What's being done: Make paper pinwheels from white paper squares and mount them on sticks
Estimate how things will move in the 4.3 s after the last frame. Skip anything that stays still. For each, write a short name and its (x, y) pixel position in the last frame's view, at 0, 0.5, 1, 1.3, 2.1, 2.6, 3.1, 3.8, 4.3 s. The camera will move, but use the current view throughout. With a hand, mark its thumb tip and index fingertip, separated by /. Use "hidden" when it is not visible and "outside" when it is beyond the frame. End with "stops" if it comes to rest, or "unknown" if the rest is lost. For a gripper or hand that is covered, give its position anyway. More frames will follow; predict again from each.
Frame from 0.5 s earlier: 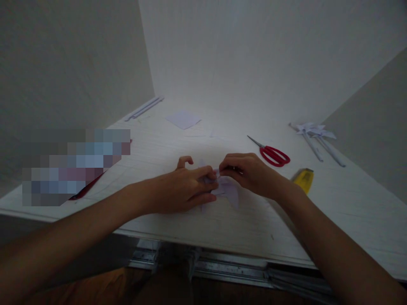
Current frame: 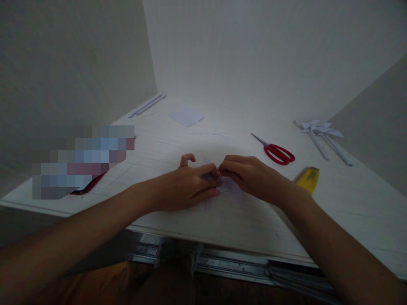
white paper pinwheel head: (224, 183) (217, 178) (219, 174) (219, 173) (216, 156) (216, 150) stops
left hand: (216, 191)/(224, 187) (208, 169)/(205, 166) (218, 175)/(209, 169) (216, 176)/(211, 173) (215, 163)/(211, 163) (215, 158)/(211, 162) (214, 153)/(211, 159) stops
right hand: (226, 174)/(221, 178) (229, 175)/(222, 180) (229, 175)/(227, 180) (230, 175)/(227, 181) (226, 165)/(225, 168) (223, 161)/(223, 168) (221, 158)/(225, 166) (220, 157)/(220, 165) (220, 154)/(221, 159)

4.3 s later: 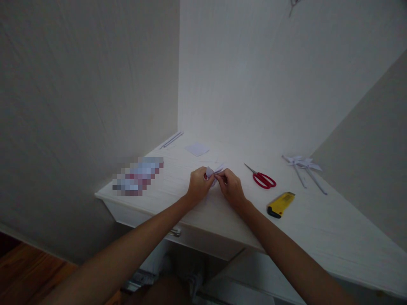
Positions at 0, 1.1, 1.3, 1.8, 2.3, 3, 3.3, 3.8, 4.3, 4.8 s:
white paper pinwheel head: (214, 173) (233, 163) (231, 164) (231, 162) (272, 149) (281, 147) (276, 148) stops
white paper stick: (174, 141) (174, 141) (174, 141) (200, 141) (238, 142) (246, 155) stops
left hand: (213, 174)/(212, 179) (183, 146)/(185, 143) (171, 144)/(173, 143) unknown
right hand: (217, 176)/(218, 179) (238, 164)/(237, 164) (236, 165)/(235, 165) (237, 164)/(237, 165) (275, 151)/(275, 151) (282, 149)/(282, 150) (279, 149)/(279, 150) stops

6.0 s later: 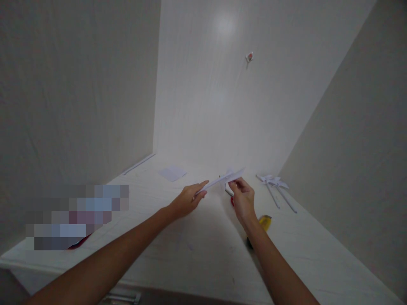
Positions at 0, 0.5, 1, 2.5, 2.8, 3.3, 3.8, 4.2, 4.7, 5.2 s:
white paper pinwheel head: (230, 177) (226, 183) (205, 163) (256, 144) (246, 149) (249, 170) (251, 172) (252, 175) (254, 178) (254, 178)
white paper stick: (211, 184) (215, 185) hidden (250, 169) (247, 173) (260, 186) (262, 188) (263, 191) (266, 196) (266, 196)
left hand: (206, 192)/(210, 182) (213, 189)/(219, 182) (201, 170)/(202, 179) (201, 199)/(206, 197) (201, 199)/(204, 199) (201, 200)/(205, 202) (193, 191)/(196, 191) (173, 183)/(171, 184) (176, 184)/(171, 181) (169, 178)/(173, 177)
right hand: (231, 181)/(230, 179) (223, 185)/(224, 182) (217, 186)/(216, 181) (245, 185)/(242, 185) (245, 188)/(246, 188) (263, 196)/(267, 196) unknown

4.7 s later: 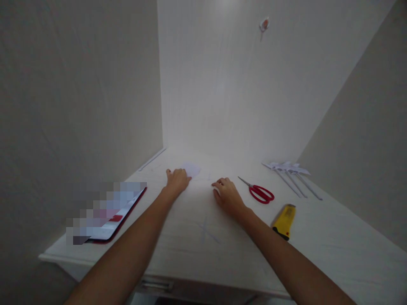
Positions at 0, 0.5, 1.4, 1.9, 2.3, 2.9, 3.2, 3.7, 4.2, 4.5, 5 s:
white paper square: (191, 170) (193, 169) (213, 192) (216, 182) (217, 178) (217, 191) (219, 187) (217, 175) (214, 178) (210, 185) (214, 185)
left hand: (191, 177)/(186, 175) (184, 172)/(187, 171) (208, 174)/(209, 164) (208, 173)/(207, 173) (207, 172)/(207, 169) (208, 177)/(216, 181) (210, 183)/(215, 180) (205, 175)/(211, 169) (208, 169)/(209, 175) (209, 173)/(210, 168) (212, 173)/(214, 173)
right hand: (215, 190)/(211, 186) (214, 188)/(212, 187) (214, 185)/(214, 187) (220, 177)/(220, 179) (225, 175)/(223, 178) (226, 183)/(220, 178) (228, 178)/(218, 170) (222, 179)/(221, 168) (216, 180)/(217, 179) (213, 185)/(211, 190) (217, 177)/(218, 182)

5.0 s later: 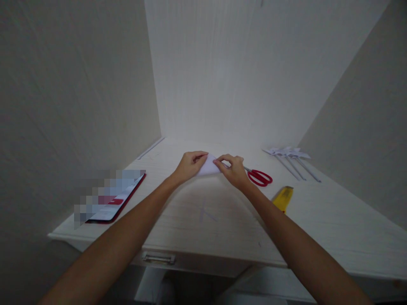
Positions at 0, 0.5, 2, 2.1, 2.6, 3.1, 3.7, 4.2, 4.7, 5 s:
white paper square: (209, 166) (210, 168) (215, 160) (215, 160) (213, 158) (213, 158) (212, 159) (215, 157) stops
left hand: (209, 157)/(211, 157) (210, 159)/(212, 160) (205, 159)/(205, 157) (204, 157)/(204, 158) (210, 155)/(210, 153) (206, 152)/(206, 152) (197, 145)/(203, 147) (210, 153)/(212, 156) (214, 160)/(215, 160) (216, 162)/(217, 163)
right hand: (214, 160)/(215, 166) (213, 161)/(215, 167) (224, 154)/(223, 155) (224, 154)/(223, 155) (221, 154)/(223, 154) (222, 154)/(223, 154) (221, 155)/(222, 155) (224, 153)/(225, 153) stops

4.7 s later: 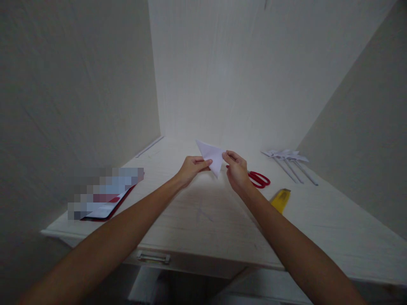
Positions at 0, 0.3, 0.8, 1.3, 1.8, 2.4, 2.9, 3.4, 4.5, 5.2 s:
white paper square: (213, 156) (214, 155) (216, 153) (217, 151) (220, 149) (208, 159) (203, 161) (208, 158) (210, 195) (209, 192)
left hand: (212, 160)/(214, 161) (214, 162)/(215, 164) (219, 168)/(219, 172) (219, 170)/(215, 174) (214, 172)/(215, 173) (205, 155)/(206, 156) (196, 149)/(198, 148) (191, 143)/(199, 151) (214, 187)/(206, 191) (212, 184)/(208, 189)
right hand: (222, 153)/(224, 153) (223, 153)/(224, 154) (226, 150)/(227, 153) (228, 151)/(230, 153) (229, 151)/(231, 153) (218, 157)/(219, 158) (212, 160)/(213, 161) (219, 156)/(220, 158) (209, 170)/(209, 177) (216, 156)/(208, 168)

